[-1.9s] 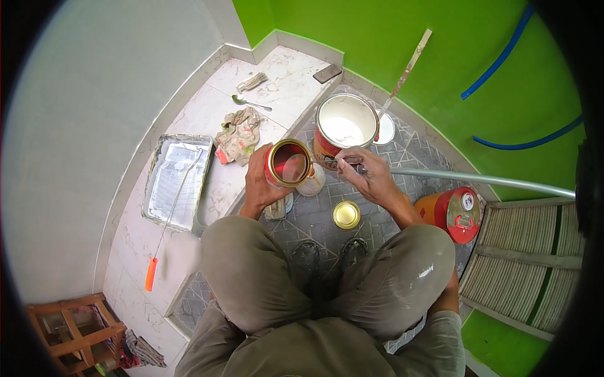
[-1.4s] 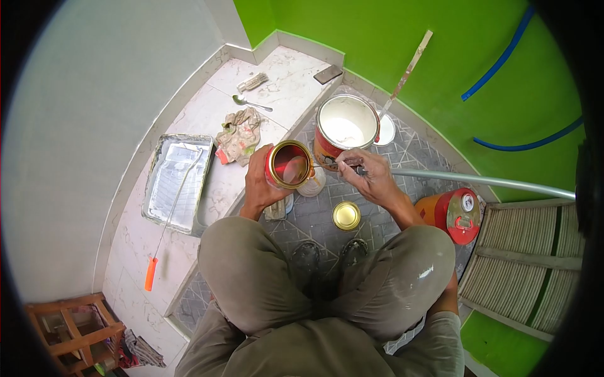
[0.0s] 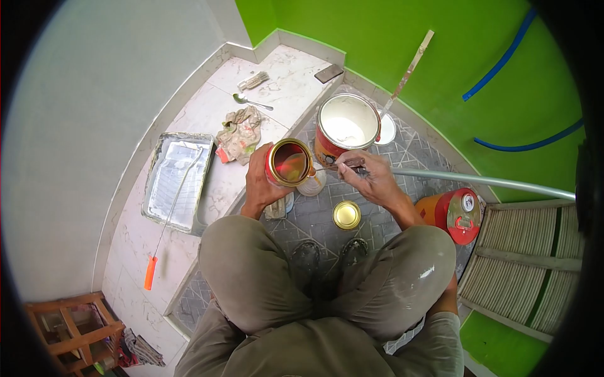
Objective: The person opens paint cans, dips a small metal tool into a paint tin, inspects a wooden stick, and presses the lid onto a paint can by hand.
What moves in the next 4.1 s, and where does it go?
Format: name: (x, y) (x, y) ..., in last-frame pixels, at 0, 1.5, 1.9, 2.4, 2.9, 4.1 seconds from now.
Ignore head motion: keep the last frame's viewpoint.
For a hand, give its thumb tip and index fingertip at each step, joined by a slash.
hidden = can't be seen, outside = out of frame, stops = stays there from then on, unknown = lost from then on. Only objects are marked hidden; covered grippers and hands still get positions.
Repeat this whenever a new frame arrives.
small paint tin with gold rim: hidden (289, 161) (282, 159) (274, 159) (265, 157) (281, 106)
thin screwdriver with red handle: (337, 167) (338, 166) (335, 166) (337, 172) (355, 147) (389, 159)
right hand: (342, 168)/(339, 161) (343, 167)/(341, 161) (339, 169)/(338, 162) (344, 174)/(341, 166) (363, 145)/(358, 140) (401, 160)/(398, 153)

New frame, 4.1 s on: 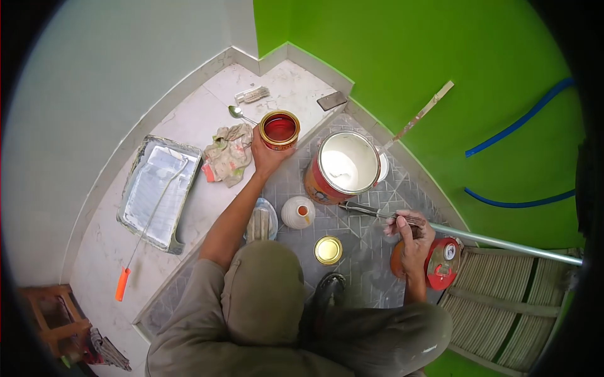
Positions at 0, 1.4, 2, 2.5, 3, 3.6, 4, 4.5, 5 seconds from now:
thin screwdriver with red handle: (389, 217) (358, 193) (348, 154) (356, 105) (345, 113) stops
left hand: (295, 145)/(271, 124) (235, 222)/(228, 210) (226, 203)/(218, 190) (230, 179)/(221, 172) (232, 178)/(223, 169) (231, 178)/(223, 168) (231, 179)/(223, 169) (266, 163)/(235, 138) (284, 143)/(260, 117)
right hand: (401, 219)/(398, 211) (382, 202)/(378, 197) (358, 157)/(354, 155) (363, 109)/(365, 108) (345, 121)/(346, 119) (349, 120)/(353, 114) (357, 112)/(356, 107) (306, 130)/(294, 111) (301, 127)/(294, 112)

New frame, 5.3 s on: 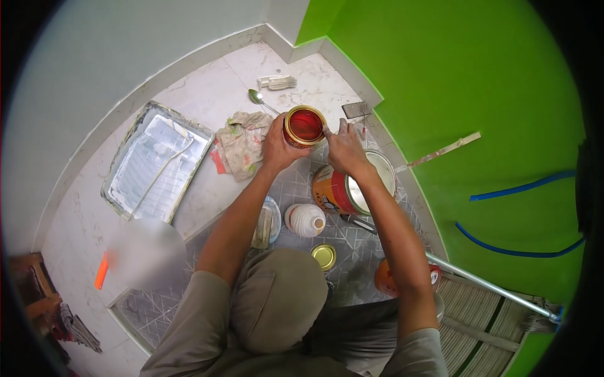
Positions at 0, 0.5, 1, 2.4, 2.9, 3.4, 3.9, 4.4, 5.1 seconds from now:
left hand: (311, 148)/(290, 114) (310, 148)/(292, 115) (309, 149)/(292, 114) (314, 247)/(314, 209) (311, 242)/(309, 210) (310, 243)/(308, 211) (310, 242)/(307, 210) (309, 250)/(305, 209) (260, 253)/(246, 228)
right hand: (331, 144)/(329, 127) (337, 147)/(316, 131) (340, 150)/(318, 133) (326, 262)/(332, 235) (302, 262)/(328, 230) (315, 271)/(327, 236) (332, 254)/(326, 227) (348, 226)/(352, 195) (332, 145)/(326, 133)

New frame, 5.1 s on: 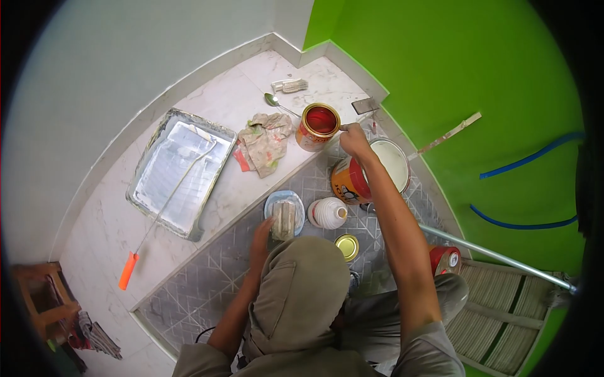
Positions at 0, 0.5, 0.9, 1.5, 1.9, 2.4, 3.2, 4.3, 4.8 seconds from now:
left hand: (287, 243)/(272, 219) (304, 241)/(285, 210) (337, 231)/(332, 194) (337, 230)/(331, 196) (331, 230)/(326, 192) (260, 152)/(256, 150) (264, 152)/(261, 158) (279, 177)/(261, 167) (322, 254)/(321, 241)
right hand: (347, 137)/(339, 127) (363, 179)/(345, 160) (361, 233)/(352, 204) (365, 240)/(356, 213) (370, 240)/(365, 208) (279, 164)/(287, 144) (263, 172)/(267, 159) (431, 208)/(430, 197) (370, 246)/(366, 245)

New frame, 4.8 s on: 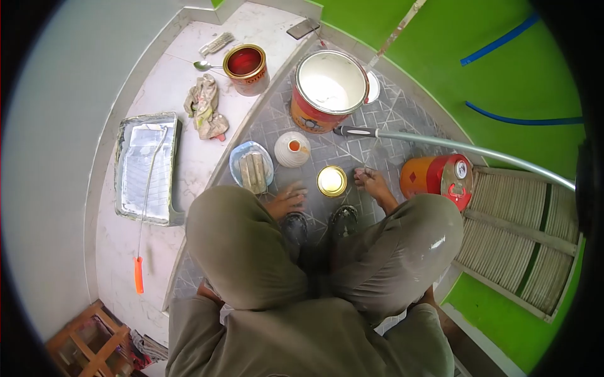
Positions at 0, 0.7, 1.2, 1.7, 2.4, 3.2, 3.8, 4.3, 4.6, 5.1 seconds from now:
small paint tin with gold rim: (246, 69) (246, 69) (246, 69) (246, 69) (244, 67) (275, 58) hidden hidden hidden hidden
small round tin lid: (331, 181) (338, 181) (240, 34) (231, 57) (241, 57) (272, 55) hidden hidden hidden hidden
left hand: (301, 196)/(300, 183) (298, 198)/(301, 187) (232, 188)/(229, 173) (216, 191)/(212, 177) (256, 73)/(236, 48) (401, 72)/(394, 51) unknown
right hand: (358, 173)/(354, 173) (355, 177)/(353, 178) (261, 46)/(267, 42) (236, 79)/(242, 74) (308, 27)/(311, 26) (517, 152)/(514, 141) (466, 365)/(468, 358) (398, 372)/(397, 370) outside outside

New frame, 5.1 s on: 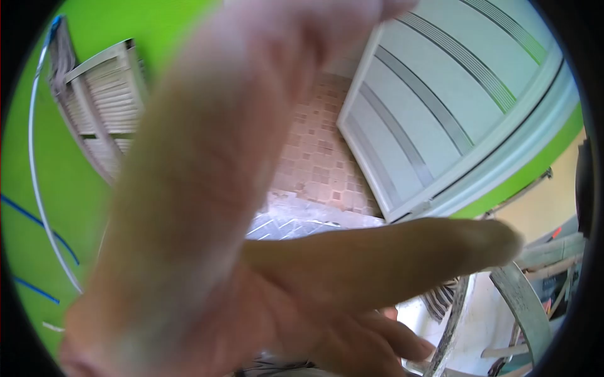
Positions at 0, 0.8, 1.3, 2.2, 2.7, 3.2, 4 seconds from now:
left hand: (408, 271)/(350, 50) (242, 303)/(243, 282) (210, 271)/(204, 254) (227, 253)/(230, 237) (343, 283)/(344, 278) (318, 288)/(314, 267) (121, 325)/(129, 321)
right hand: (366, 278)/(370, 269) (315, 274)/(312, 271) (307, 294)/(305, 291) (325, 314)/(332, 313) (337, 321)/(344, 321) (350, 310)/(358, 305) (229, 238)/(225, 230)

